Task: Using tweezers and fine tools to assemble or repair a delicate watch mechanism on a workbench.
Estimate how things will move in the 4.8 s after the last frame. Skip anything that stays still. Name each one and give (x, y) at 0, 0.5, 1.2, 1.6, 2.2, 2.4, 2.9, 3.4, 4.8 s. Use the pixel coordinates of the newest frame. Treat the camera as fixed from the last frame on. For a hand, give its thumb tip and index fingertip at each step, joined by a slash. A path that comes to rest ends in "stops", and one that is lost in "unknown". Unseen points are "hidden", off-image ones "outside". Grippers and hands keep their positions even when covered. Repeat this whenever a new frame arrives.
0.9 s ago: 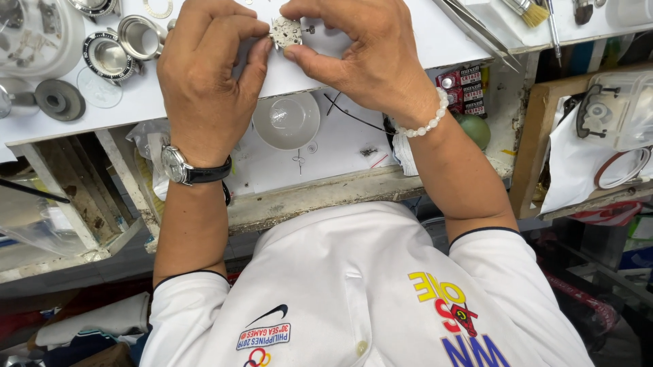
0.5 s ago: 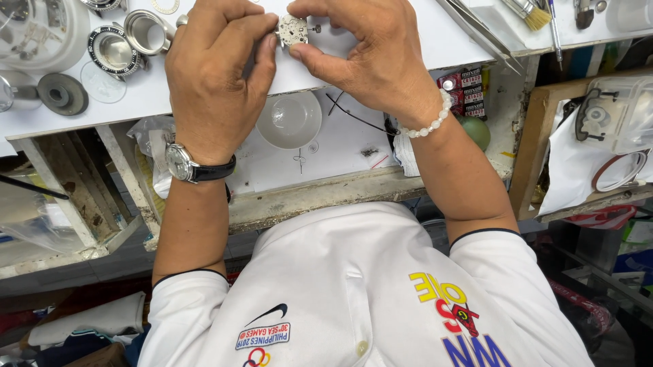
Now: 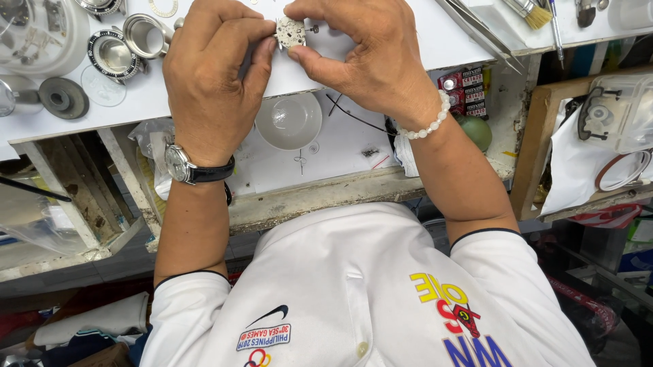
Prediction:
small yellow pointed tool: hidden hidden hidden hidden hidden (384, 10) (395, 4) hidden (332, 59)
left hand: (265, 32)/(267, 28) (266, 35)/(265, 29) (264, 35)/(260, 33) (260, 33)/(260, 35) (268, 49)/(250, 10) (298, 57)/(241, 8) (300, 41)/(273, 18) (298, 46)/(267, 24) (297, 47)/(263, 45)
right hand: (286, 47)/(293, 15) (287, 47)/(290, 17) (286, 44)/(289, 20) (286, 43)/(289, 21) (297, 56)/(311, 5) (386, 28)/outside (410, 9)/outside outside (321, 59)/(326, 52)

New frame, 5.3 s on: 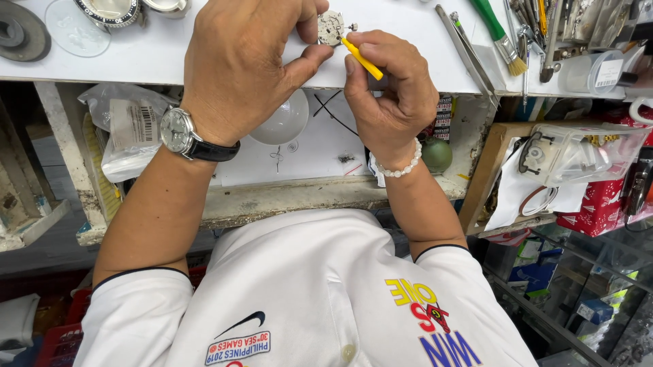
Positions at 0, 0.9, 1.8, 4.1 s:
small yellow pointed tool: (361, 58) (361, 59) (416, 37) hidden
metal tweezers: (473, 56) (473, 56) (471, 54) (441, 206)
left hand: (327, 43)/(304, 31) (326, 44)/(304, 34) (329, 41)/(298, 45) (293, 221)/(293, 208)
right hand: (352, 57)/(366, 53) (351, 57)/(364, 51) (469, 57)/(483, 42) (416, 204)/(424, 187)

